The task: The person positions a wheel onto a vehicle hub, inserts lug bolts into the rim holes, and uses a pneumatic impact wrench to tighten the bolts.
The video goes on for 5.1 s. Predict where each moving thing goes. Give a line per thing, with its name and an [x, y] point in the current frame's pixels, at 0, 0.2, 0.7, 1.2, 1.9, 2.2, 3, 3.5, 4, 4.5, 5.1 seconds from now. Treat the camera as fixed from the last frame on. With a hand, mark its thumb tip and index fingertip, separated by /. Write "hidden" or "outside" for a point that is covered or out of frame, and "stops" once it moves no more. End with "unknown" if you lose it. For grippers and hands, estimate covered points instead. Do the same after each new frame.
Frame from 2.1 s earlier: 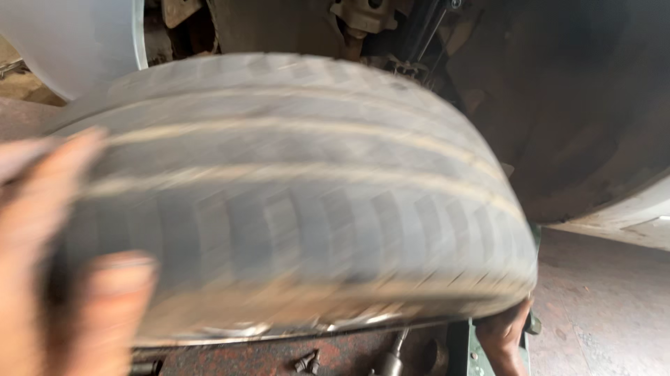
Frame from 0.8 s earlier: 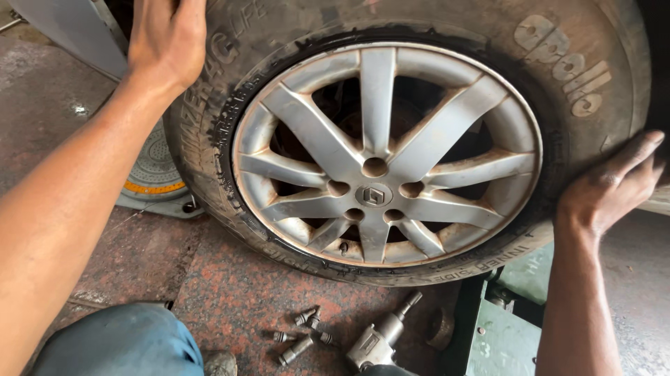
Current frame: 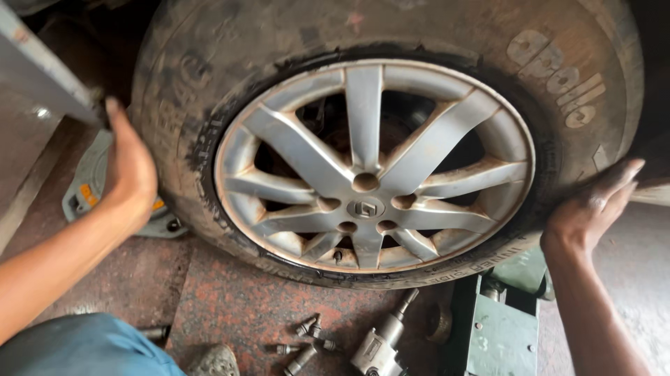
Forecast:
car wheel with silver alloy rim: [377, 141] [376, 151] [375, 158] [372, 138] [374, 153] [370, 143] [377, 142] [376, 159] [382, 157] [389, 151] [387, 157]
steel lug bolt: [306, 326] [306, 326] [306, 326] [306, 326] [306, 326] [306, 326] [306, 326] [306, 326] [329, 299] [361, 263] [357, 200]
left hand: [116, 103]/[134, 111] [132, 163]/[162, 164] [156, 190]/[185, 171] [158, 165]/[189, 147] [161, 157]/[182, 139] [158, 157]/[182, 137] [161, 161]/[182, 140] [214, 203]/[244, 201] [227, 221]/[247, 216] [233, 220]/[265, 216] [231, 219]/[256, 217]
right hand: [635, 170]/[628, 150] [609, 211]/[583, 207] [509, 252]/[486, 232] [511, 242]/[491, 209] [487, 214]/[477, 198] [490, 214]/[479, 196] [493, 214]/[482, 200] [458, 234]/[440, 229] [321, 326]/[324, 306] [359, 275]/[366, 263] [358, 201]/[367, 197]

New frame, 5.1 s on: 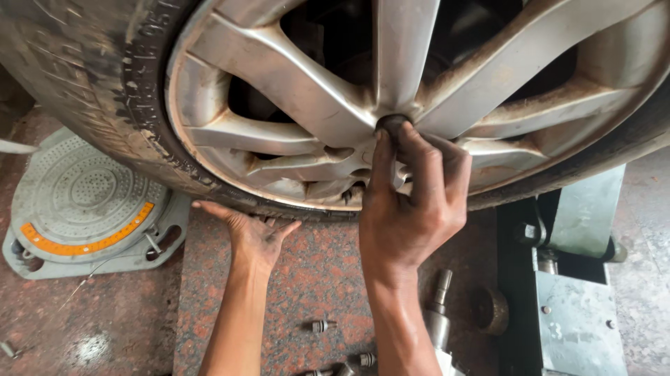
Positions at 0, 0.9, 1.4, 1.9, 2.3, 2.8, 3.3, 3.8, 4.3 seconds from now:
car wheel with silver alloy rim: [393, 104] [385, 104] [384, 105] [387, 113] [385, 108] [380, 108] [389, 136] stops
steel lug bolt: [393, 125] [349, 116] [331, 119] [339, 149] [375, 171] [386, 192] [370, 260] stops
long silver socket: [442, 286] [442, 286] [442, 286] [442, 286] [442, 286] [442, 286] [449, 267] [456, 250] [403, 281]
pneumatic impact wrench: [442, 350] [442, 350] [442, 350] [442, 350] [442, 350] [442, 350] [442, 350] [429, 353] hidden
left hand: [194, 207]/[234, 203] [189, 211]/[230, 202] [177, 207]/[222, 194] [149, 199]/[191, 192] [199, 190]/[188, 207] [243, 191]/[239, 207] [365, 249]/[374, 245] [443, 348]/[404, 332] [351, 241]/[362, 239]
right hand: [386, 137]/[402, 125] [377, 139]/[397, 126] [372, 147]/[389, 131] [380, 149]/[392, 142] [385, 144]/[401, 143] [404, 193]/[406, 188] [411, 251]/[406, 253] [446, 244]/[458, 259] [398, 289]/[398, 268]

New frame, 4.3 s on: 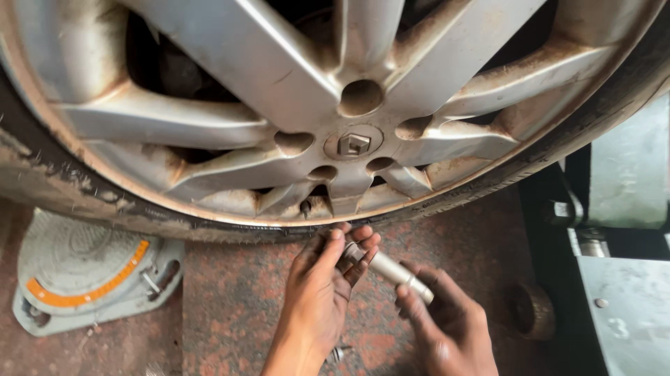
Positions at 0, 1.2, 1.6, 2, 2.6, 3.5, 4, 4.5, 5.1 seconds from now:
car wheel with silver alloy rim: [356, 110] [356, 110] [332, 109] [347, 116] [364, 126] [352, 125] [341, 119] [339, 122] [328, 79]
steel lug bolt: [352, 251] [375, 160] [349, 145] [360, 141] [401, 152] [395, 106] hidden hidden hidden
long silver socket: [400, 276] [388, 210] [380, 202] [390, 196] [422, 201] [421, 149] [409, 124] [393, 122] [366, 94]
left hand: [337, 238]/[352, 234] [268, 202]/[267, 168] [244, 165]/[241, 133] [253, 158]/[248, 126] [301, 158]/[292, 128] [367, 174]/[395, 158] [375, 145]/[392, 137] [349, 142]/[344, 137] outside
right hand: [402, 287]/[402, 262] [391, 237]/[380, 216] [375, 220]/[381, 200] [385, 217]/[395, 198] [419, 217]/[425, 202] [397, 167]/[428, 147] [379, 145]/[405, 125] [379, 122]/[402, 136] [369, 109]/[373, 127]

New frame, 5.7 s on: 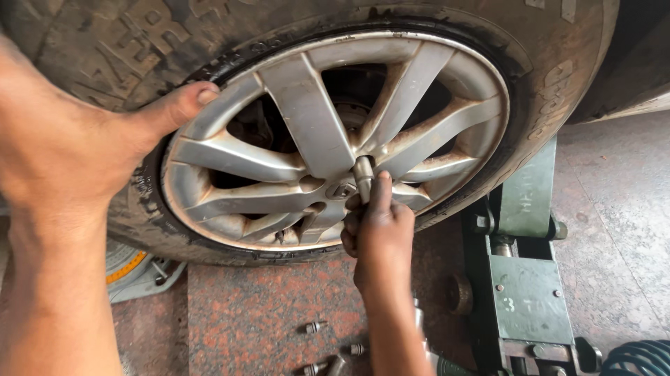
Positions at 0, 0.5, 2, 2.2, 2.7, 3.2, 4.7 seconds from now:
car wheel with silver alloy rim: [337, 136] [334, 135] [292, 8] [295, 35] [286, 45] [310, 95] [315, 78]
long silver socket: [364, 179] [359, 176] [339, 115] [340, 117] [347, 125] stops
left hand: [168, 125]/[72, 67] [172, 124]/[49, 52] [167, 29]/outside [191, 69]/outside [169, 87]/outside [149, 62]/outside [158, 76]/outside
right hand: [373, 181]/[364, 206] [365, 174]/[363, 194] [378, 157]/[349, 188] [381, 150]/[346, 184] [464, 180]/[443, 202] [455, 176]/[431, 166] [439, 155]/[416, 143]

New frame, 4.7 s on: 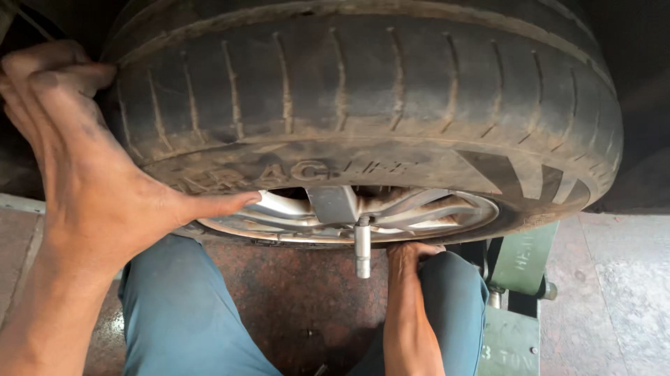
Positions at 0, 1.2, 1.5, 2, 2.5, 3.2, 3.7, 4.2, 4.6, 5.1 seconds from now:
car wheel with silver alloy rim: [351, 151] [333, 182] [340, 180] [339, 179] [335, 180] [345, 182] [355, 189] [364, 168] [368, 169] [367, 172]
long silver socket: [362, 251] [353, 243] [357, 235] [354, 236] [355, 234] [364, 243] [361, 266] [363, 261] [364, 261] [356, 265]
left hand: [231, 186]/[102, 74] [215, 175]/[82, 70] [215, 174]/[102, 86] [208, 169]/[99, 84] [224, 167]/[92, 70] [233, 176]/[165, 121] [234, 191]/[141, 188] [283, 230]/[254, 228] [288, 232]/[264, 230] [274, 228]/[257, 216]
right hand: [447, 216]/[432, 195] [347, 239]/[364, 237] [351, 232]/[364, 237] [348, 231]/[367, 233] [352, 231]/[370, 231] [357, 237]/[375, 238] [358, 252]/[374, 247] [363, 248]/[380, 249] [366, 249]/[376, 248] [355, 247]/[369, 249]

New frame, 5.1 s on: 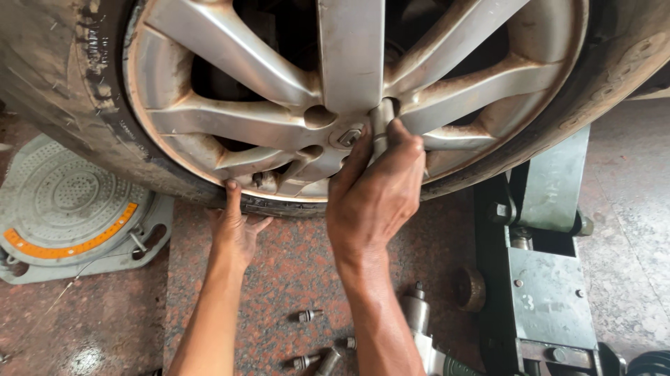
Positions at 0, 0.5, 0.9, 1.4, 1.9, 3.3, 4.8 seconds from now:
car wheel with silver alloy rim: [354, 99] [357, 103] [352, 97] [349, 98] [340, 106] [311, 102] [343, 87]
steel lug bolt: hidden hidden hidden [401, 115] [441, 148] hidden hidden
long silver socket: [382, 127] [387, 136] [403, 133] [410, 152] [441, 196] [428, 142] [408, 132]
left hand: [243, 185]/[221, 191] [221, 180]/[184, 186] [225, 178]/[193, 200] [293, 187]/[278, 197] [292, 201]/[266, 205] [252, 196]/[251, 192] [245, 167]/[237, 184]
right hand: [369, 129]/[391, 127] [373, 140]/[397, 141] [395, 129]/[406, 140] [434, 163]/[411, 163] [448, 210]/[438, 192] [410, 154]/[433, 152] [401, 139]/[415, 146]

